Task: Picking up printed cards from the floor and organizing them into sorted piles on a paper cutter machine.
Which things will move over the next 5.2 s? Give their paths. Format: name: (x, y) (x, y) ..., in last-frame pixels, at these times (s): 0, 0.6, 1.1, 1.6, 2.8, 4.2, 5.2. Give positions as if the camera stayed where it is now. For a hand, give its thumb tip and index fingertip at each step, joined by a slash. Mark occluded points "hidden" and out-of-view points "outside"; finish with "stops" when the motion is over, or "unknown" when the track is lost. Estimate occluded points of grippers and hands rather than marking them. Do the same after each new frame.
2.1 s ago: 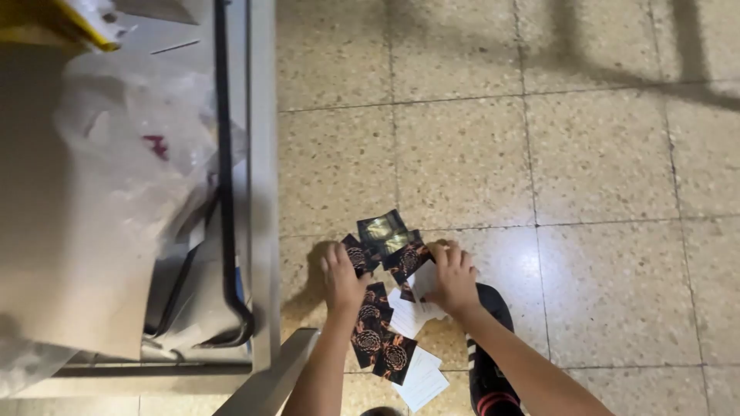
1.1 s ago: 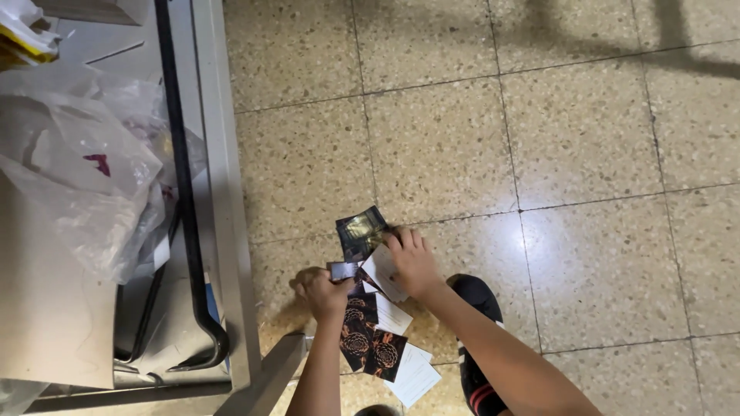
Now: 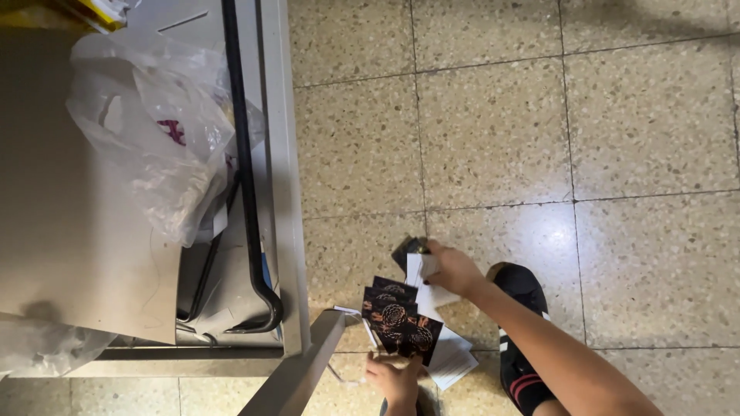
bunch of dark printed cards: (419, 268) (400, 300) (452, 258) (467, 254) outside outside outside
few white text cards: (451, 358) (451, 358) (451, 358) (449, 364) (458, 362) outside hidden
left hand: (421, 360)/(370, 354) (403, 334)/(389, 315) (418, 342)/(393, 305) (432, 365)/(433, 336) (438, 359)/(426, 340) outside outside
right hand: (427, 281)/(422, 243) (412, 316)/(404, 294) (457, 268)/(448, 249) (472, 254)/(467, 240) outside outside outside

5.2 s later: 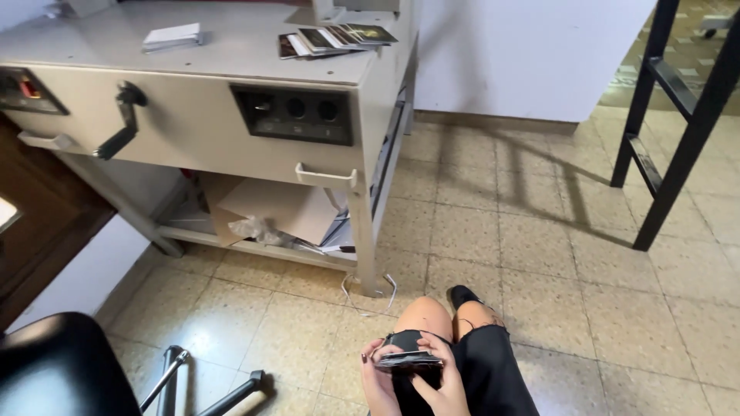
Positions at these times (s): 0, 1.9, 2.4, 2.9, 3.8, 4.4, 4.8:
bunch of dark printed cards: (409, 365) hidden hidden hidden (272, 58) (265, 27) (246, 9)

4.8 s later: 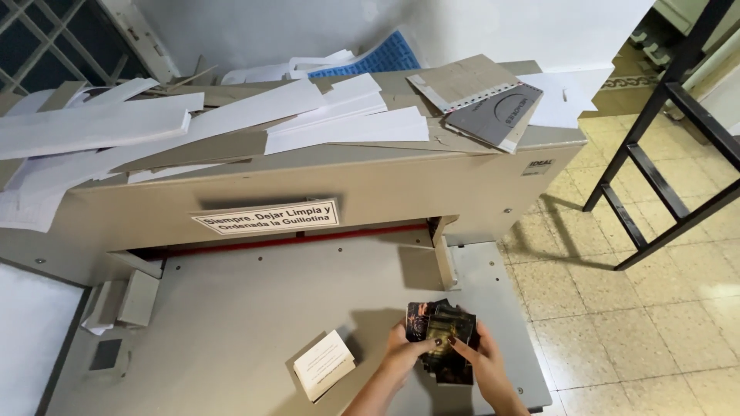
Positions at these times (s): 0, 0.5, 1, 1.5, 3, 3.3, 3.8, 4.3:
bunch of dark printed cards: (444, 340) (441, 352) (435, 366) (431, 383) (441, 359) (445, 347) (445, 324) (454, 325)
left hand: (441, 342)/(426, 323) (439, 371)/(433, 323) (426, 371)/(415, 350) (403, 359)/(401, 354) (435, 369)/(432, 337) (455, 368)/(433, 327) (421, 352)/(398, 324) (335, 381)/(313, 340)
right hand: (452, 336)/(456, 314) (450, 364)/(451, 349) (450, 353)/(444, 338) (456, 382)/(447, 363) (442, 376)/(450, 338) (430, 369)/(451, 326) (444, 331)/(448, 297) (411, 349)/(409, 325)

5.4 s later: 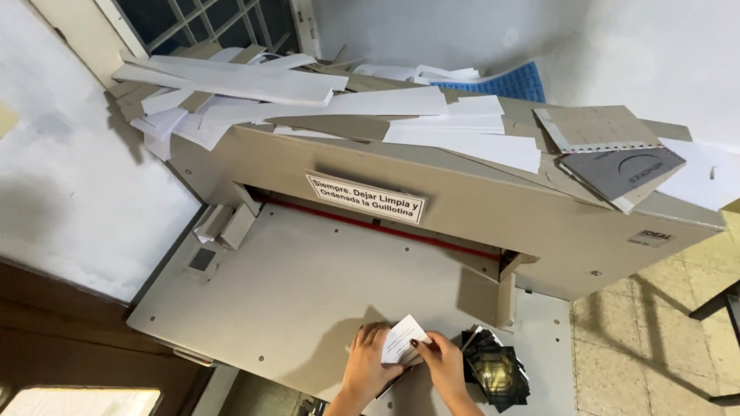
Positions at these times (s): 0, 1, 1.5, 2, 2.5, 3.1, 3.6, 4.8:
stack of white text cards: (404, 343) (388, 324) (404, 334) (396, 328) (378, 332) (344, 309) (343, 325) (335, 319)
dark green picture card: hidden hidden hidden hidden hidden hidden (376, 308) (425, 297)
left hand: (398, 367)/(390, 332) (379, 349)/(384, 315) unknown
right hand: (417, 341)/(418, 340) (392, 336)/(390, 336) (414, 343)/(420, 335) (411, 334)/(420, 315) (378, 364)/(391, 292) (362, 334)/(385, 288) (371, 327)/(379, 311) (423, 320)/(435, 300)

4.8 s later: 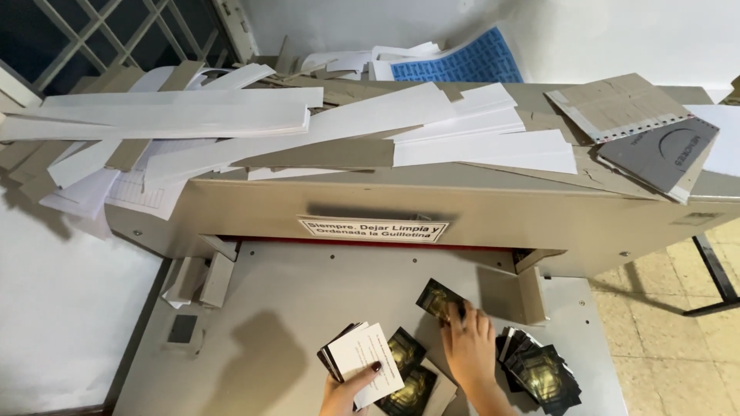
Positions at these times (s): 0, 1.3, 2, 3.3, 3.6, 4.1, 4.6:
stack of white text cards: (363, 362) (384, 359) (382, 373) (317, 379) stops
dark green picture card: hidden (416, 351) (432, 314) (432, 314) (432, 314) (432, 314) hidden
few dark green picture cards: hidden hidden hidden (401, 357) (408, 362) (426, 363) (437, 325)
left hand: (380, 361)/(373, 353) (407, 364)/(407, 352) (392, 368)/(388, 352) (402, 355)/(408, 343) (413, 359)/(408, 349) (412, 339)/(410, 346) (371, 346)/(351, 318)
right hand: (446, 326)/(453, 302) (422, 386)/(424, 367) (455, 329)/(471, 313) (430, 378)/(437, 342) (436, 375)/(437, 364) (446, 368)/(439, 356) (454, 331)/(458, 318)

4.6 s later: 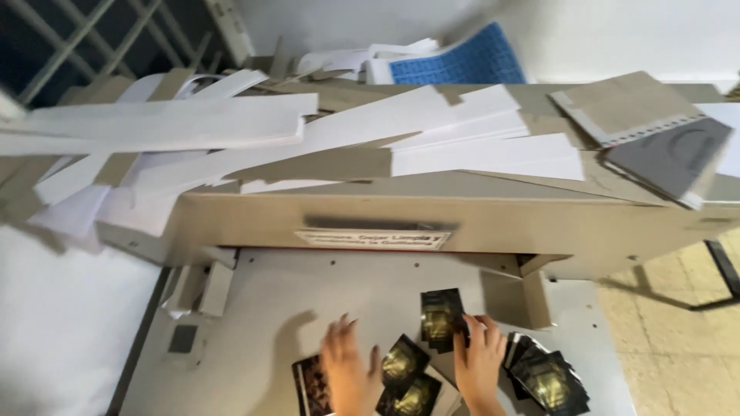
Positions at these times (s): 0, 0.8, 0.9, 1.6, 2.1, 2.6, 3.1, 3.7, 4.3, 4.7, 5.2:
stack of white text cards: (312, 385) (343, 388) (377, 389) (344, 357) (318, 342) (303, 344) (303, 352) (276, 370) (313, 376) outside (312, 382)
brown patterned card: hidden hidden hidden (373, 347) (362, 336) (357, 332) (367, 319) (387, 312) stops
brown patterned card: hidden (407, 396) (407, 396) (407, 396) (407, 396) (407, 396) (407, 396) (407, 396) (407, 396) (384, 359) (418, 302)
left hand: (375, 348)/(354, 321) outside/(338, 343) outside/(367, 347) (371, 364)/(371, 350) (344, 349)/(342, 333) (329, 348)/(321, 336) (318, 345)/(319, 332) (286, 373)/(279, 361) (326, 380)/(322, 369) (371, 390)/(375, 382) (318, 376)/(336, 367)
right hand: (458, 332)/(462, 319) outside/(412, 367) (399, 396)/(407, 355) (390, 340)/(392, 321) (379, 329)/(379, 312) (370, 327)/(373, 309) (378, 315)/(383, 312) (407, 392)/(401, 363) (405, 393)/(394, 361) (389, 378)/(377, 360) (417, 317)/(421, 295)

